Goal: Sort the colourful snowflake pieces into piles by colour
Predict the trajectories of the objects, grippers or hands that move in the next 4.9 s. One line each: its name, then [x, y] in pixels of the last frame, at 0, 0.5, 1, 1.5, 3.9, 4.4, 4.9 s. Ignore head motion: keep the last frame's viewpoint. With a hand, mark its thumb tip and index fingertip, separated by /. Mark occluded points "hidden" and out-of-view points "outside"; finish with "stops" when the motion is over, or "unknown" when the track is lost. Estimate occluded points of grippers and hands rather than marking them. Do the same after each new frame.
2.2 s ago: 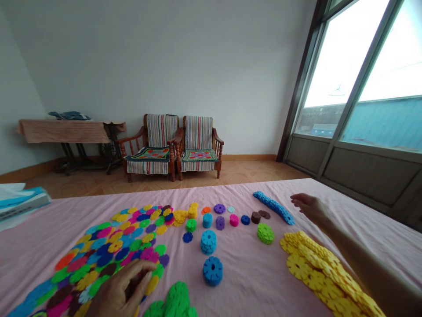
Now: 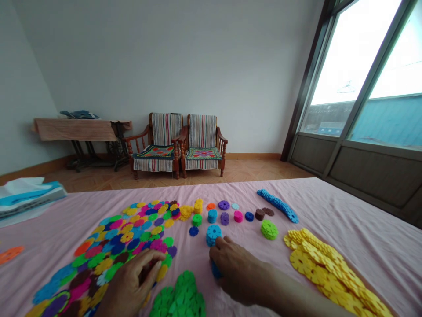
stack of blue snowflake pieces: [216, 267] [219, 266] [229, 265] [232, 261] [256, 195] stops
right hand: [221, 282]/[214, 268] [222, 286]/[214, 261] [224, 285]/[223, 268] [240, 232]/[226, 246] [254, 195]/[256, 190] [292, 177]/[290, 176] [279, 220]/[276, 217]

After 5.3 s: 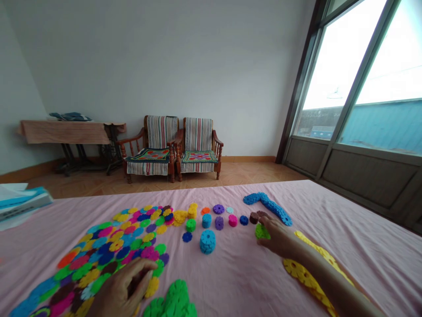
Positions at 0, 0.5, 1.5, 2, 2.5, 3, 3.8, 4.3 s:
stack of lime green snowflake pieces: [262, 232] [263, 235] [248, 258] stops
right hand: [262, 242]/[253, 217] [263, 243]/[258, 232] [248, 239]/[247, 235] [256, 215]/[257, 213] [256, 224]/[248, 216] [252, 220]/[253, 217] [252, 205]/[252, 201] [257, 218]/[256, 224]

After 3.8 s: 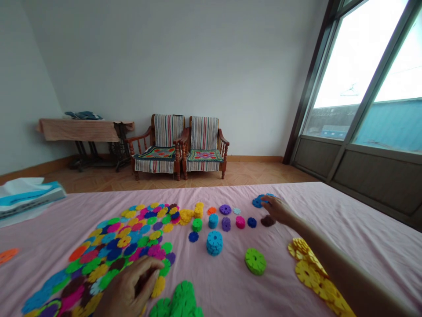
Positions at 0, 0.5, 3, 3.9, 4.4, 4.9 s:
brown snowflake piece: hidden hidden [155, 218] [185, 235] [238, 251] [263, 222]
left hand: [160, 272]/[163, 272] [161, 272]/[164, 271] [166, 219]/[165, 219] [187, 241]/[188, 238] [217, 278]/[223, 258] [189, 244]/[188, 242]
right hand: [260, 206]/[260, 202] [266, 220]/[264, 226] unknown

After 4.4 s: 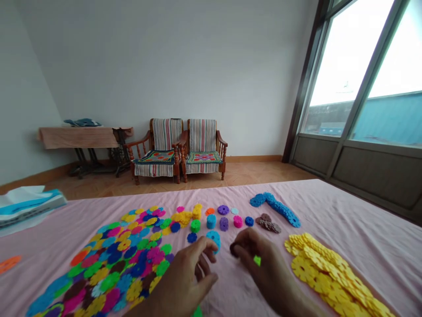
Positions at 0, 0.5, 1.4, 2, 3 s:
stack of blue snowflake pieces: [290, 217] [290, 217] [288, 215] [287, 214] [282, 214]
brown snowflake piece: [234, 249] [261, 221] hidden hidden hidden
left hand: [214, 276]/[219, 257] [187, 244]/[186, 243] [180, 240]/[179, 241] [180, 240]/[179, 241] [138, 269]/[145, 255]
right hand: [237, 244]/[237, 248] [263, 211]/[265, 210] [256, 206]/[254, 201] [286, 215]/[287, 210] unknown

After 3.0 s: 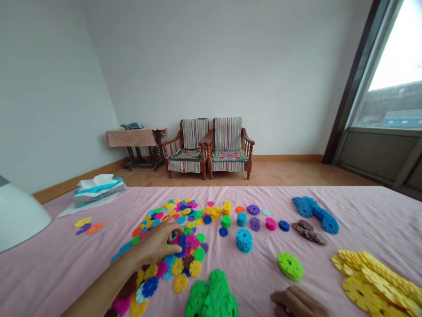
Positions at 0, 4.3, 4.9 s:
left hand: [178, 247]/[183, 237] [182, 246]/[184, 238] [193, 261]/[198, 253]

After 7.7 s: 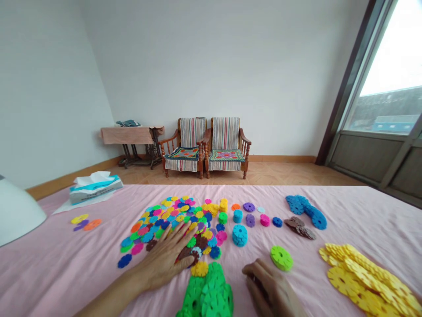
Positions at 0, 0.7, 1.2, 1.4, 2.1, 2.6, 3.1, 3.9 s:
few brown snowflake pieces: hidden hidden [198, 253] [198, 253] [196, 253] [204, 243] [199, 235] [225, 224]
left hand: [192, 259]/[198, 229] [184, 224]/[190, 220] [179, 217]/[182, 219] [177, 216]/[180, 220] [177, 216]/[180, 220] stops
right hand: [250, 277]/[242, 280] [220, 250]/[209, 249] [210, 243]/[207, 247] [212, 233]/[206, 239] [200, 255]/[195, 258] [208, 244]/[202, 251] [199, 241]/[190, 236] [227, 227]/[223, 227]

